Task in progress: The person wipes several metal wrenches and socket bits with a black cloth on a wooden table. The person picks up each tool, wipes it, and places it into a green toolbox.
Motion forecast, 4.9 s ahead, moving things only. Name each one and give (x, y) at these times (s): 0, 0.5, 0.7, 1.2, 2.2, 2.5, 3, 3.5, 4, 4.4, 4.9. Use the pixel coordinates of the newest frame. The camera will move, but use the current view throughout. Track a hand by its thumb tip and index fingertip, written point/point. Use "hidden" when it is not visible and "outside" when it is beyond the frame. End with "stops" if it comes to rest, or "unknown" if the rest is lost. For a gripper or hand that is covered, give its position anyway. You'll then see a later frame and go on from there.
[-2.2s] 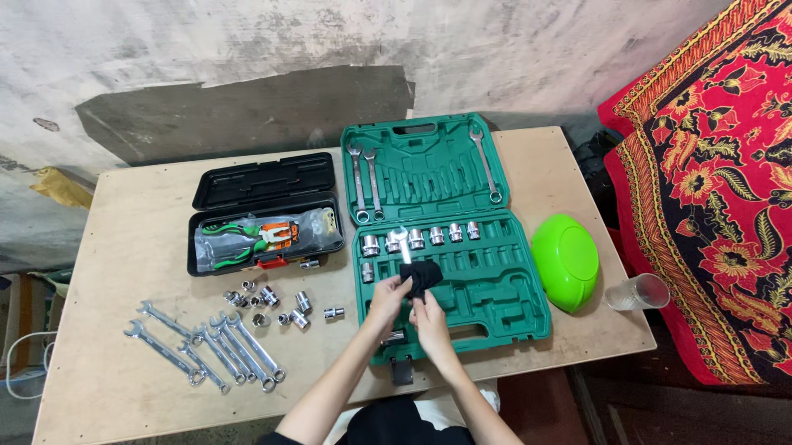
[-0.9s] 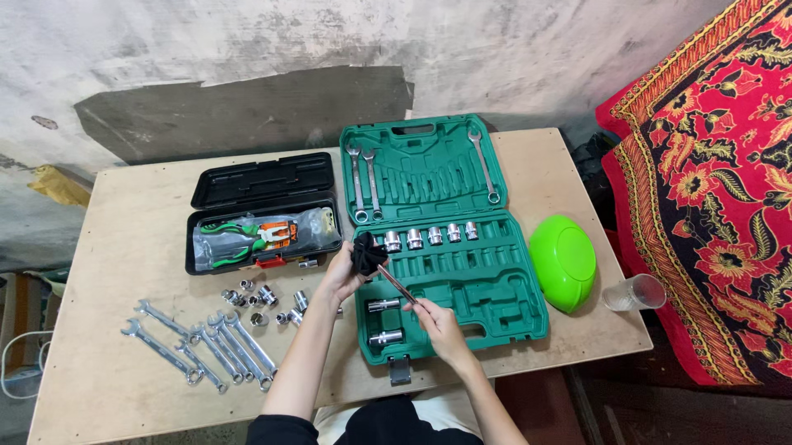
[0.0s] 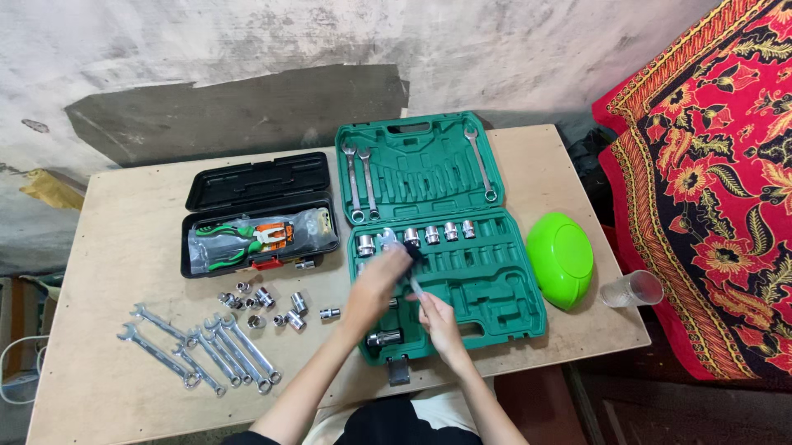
black cloth: (411, 255) (391, 252) (418, 281) (393, 254) (422, 281) (397, 250) (397, 248) (418, 269) (424, 271) (416, 258) (414, 254)
silver combination wrench: (407, 272) (401, 278) (398, 268) (402, 283) (404, 267) (398, 284) (393, 284) (405, 275) (408, 265) (405, 276) (406, 283)
left hand: (384, 276)/(397, 251) (380, 278)/(401, 257) (385, 285)/(405, 266) (380, 279)/(396, 259) (407, 285)/(415, 276) (381, 251)/(385, 245) (385, 252)/(391, 246) (402, 272)/(408, 265) (410, 279)/(421, 267) (404, 267)/(412, 257) (400, 259)/(409, 249)
right hand: (424, 295)/(407, 299) (419, 301)/(403, 304) (420, 292)/(416, 309) (416, 303)/(402, 306) (412, 294)/(405, 310) (407, 306)/(407, 323) (398, 306)/(396, 323) (410, 297)/(406, 315) (414, 282)/(410, 299) (407, 297)/(403, 314) (406, 306)/(405, 329)

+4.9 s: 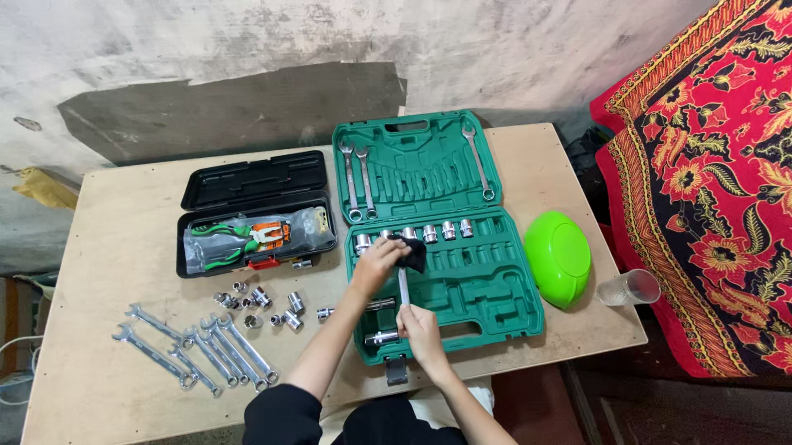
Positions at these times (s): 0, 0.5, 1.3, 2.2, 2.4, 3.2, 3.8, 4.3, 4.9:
black cloth: (412, 255) (409, 254) (424, 280) (407, 268) (408, 268) (382, 231) (397, 258) (395, 239) (392, 250)
silver combination wrench: (403, 283) (403, 285) (411, 261) (402, 277) (402, 281) (397, 279) (396, 288) (396, 275) (394, 284)
left hand: (398, 259)/(407, 249) (394, 258)/(403, 248) (407, 285)/(417, 275) (397, 275)/(406, 266) (399, 273)/(410, 264) (366, 239)/(378, 229) (390, 254)/(393, 271) (385, 237)/(390, 253) (384, 243)/(395, 252)
right hand: (404, 306)/(403, 329) (406, 312)/(407, 332) (410, 297)/(410, 318) (413, 302)/(408, 297) (407, 297)/(400, 304) (403, 308)/(400, 313) (397, 303)/(395, 305) (397, 291)/(395, 295) (393, 298)/(392, 299)

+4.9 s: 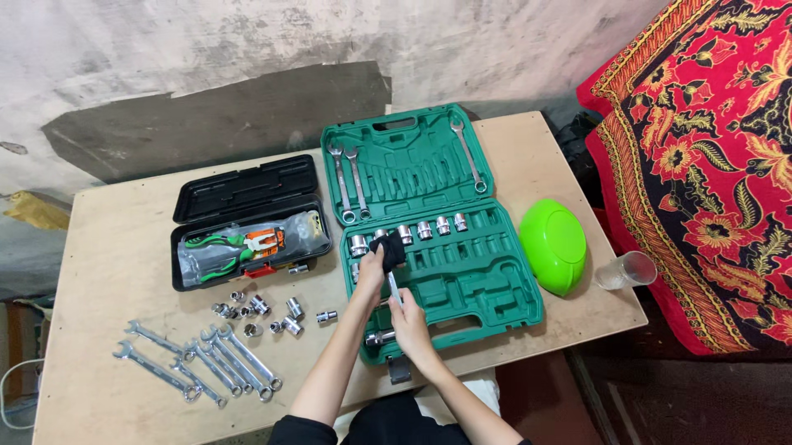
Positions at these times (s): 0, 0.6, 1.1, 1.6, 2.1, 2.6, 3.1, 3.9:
black cloth: (390, 251) (375, 262) (370, 269) (413, 270) (403, 271) (319, 278) stops
silver combination wrench: (392, 284) (399, 286) (397, 291) (405, 264) (402, 265) (461, 189) (447, 167) (447, 152)
left hand: (380, 244)/(392, 252) (357, 259)/(371, 260) (353, 260)/(370, 262) (400, 269)/(408, 282) (397, 272)/(402, 284) (335, 266)/(319, 246) (404, 200)/(407, 193) (436, 178)/(440, 149)
right hand: (392, 298)/(391, 300) (409, 302)/(412, 304) (411, 307)/(414, 316) (408, 290)/(409, 304) (410, 287)/(407, 297) (462, 215)/(478, 195) (446, 192)/(462, 173) (444, 189)/(453, 178)

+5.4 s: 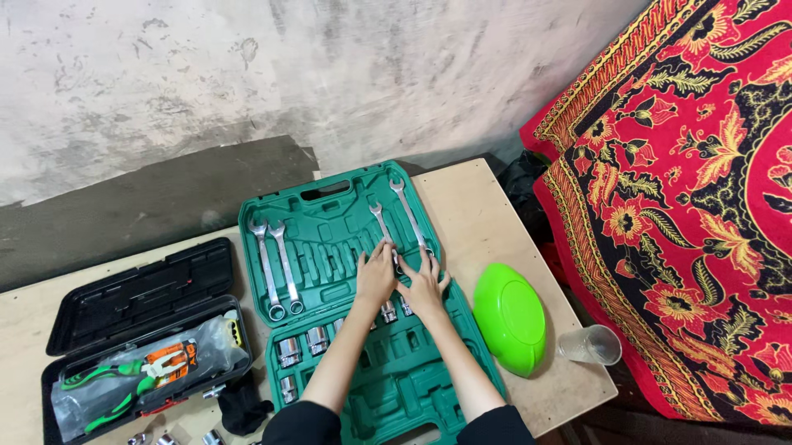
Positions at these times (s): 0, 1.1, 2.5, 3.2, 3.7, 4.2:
black cloth: (244, 405) (244, 405) (244, 405) (242, 386) (245, 411) (256, 411)
silver combination wrench: (386, 235) (368, 240) (385, 243) stops
silver combination wrench: outside outside outside (287, 391) (283, 420) (293, 422)
left hand: (391, 264)/(391, 244) (230, 433)/(229, 413) outside (251, 402)/(248, 384) outside/(257, 417) (247, 437)/(255, 407)
right hand: (394, 285)/(398, 260) (385, 269)/(393, 260) outside (311, 428)/(307, 432) (291, 431)/(287, 442) (299, 432)/(298, 443)

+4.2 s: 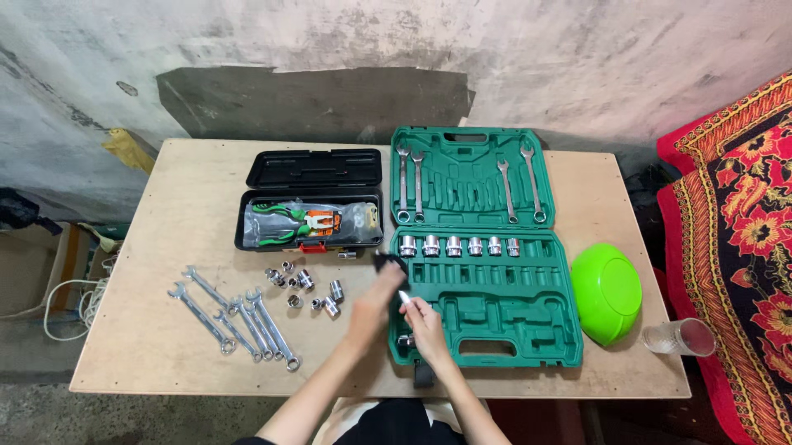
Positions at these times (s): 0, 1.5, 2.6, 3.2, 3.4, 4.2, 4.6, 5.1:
black cloth: (391, 268) (437, 246) (427, 258) (445, 284) (423, 260) (405, 258) (396, 265) (428, 283)
silver combination wrench: (403, 297) (444, 283) (424, 291) (436, 279) (420, 295) (425, 292) (423, 298) (418, 279)
left hand: (379, 286)/(393, 264) (428, 257)/(431, 251) (422, 264)/(428, 279) (429, 275)/(436, 289) (415, 258)/(424, 272) (394, 250)/(400, 262) (383, 244)/(401, 253) (418, 273)/(427, 282)
right hand: (409, 304)/(403, 313) (448, 305)/(433, 304) (425, 310)/(418, 318) (437, 302)/(431, 313) (422, 319)/(415, 329) (432, 311)/(431, 323) (431, 316)/(431, 323) (425, 300)/(421, 314)

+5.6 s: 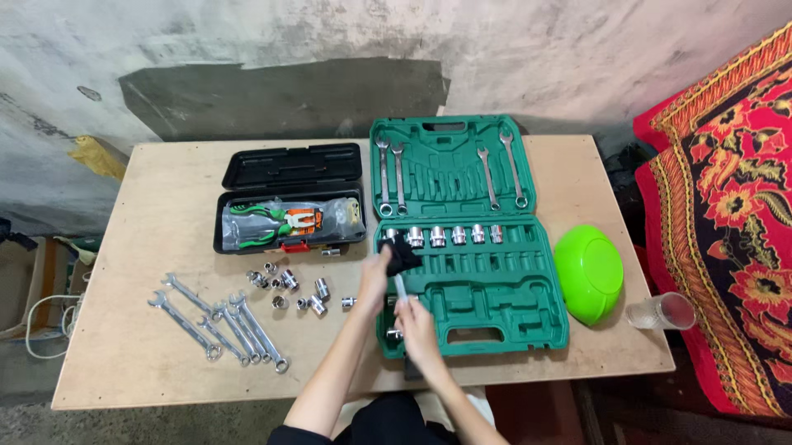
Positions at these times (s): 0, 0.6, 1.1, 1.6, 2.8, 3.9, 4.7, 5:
black cloth: (401, 256) (399, 252) (377, 257) (354, 250) (350, 248) (356, 258) (367, 251) (365, 245)
silver combination wrench: (400, 284) (396, 279) (376, 289) (360, 288) (339, 272) (349, 281) (368, 289) (368, 287)
left hand: (395, 254)/(407, 264) (388, 247)/(401, 254) (371, 261)/(385, 261) (342, 254)/(355, 251) (339, 251)/(344, 264) (349, 261)/(362, 265) (358, 245)/(368, 258) (350, 238)/(357, 253)
right hand: (402, 300)/(396, 312) (403, 309)/(398, 327) (386, 316)/(391, 336) (377, 301)/(379, 325) (354, 300)/(359, 312) (360, 308)/(367, 321) (372, 315)/(379, 330) (375, 320)/(383, 335)

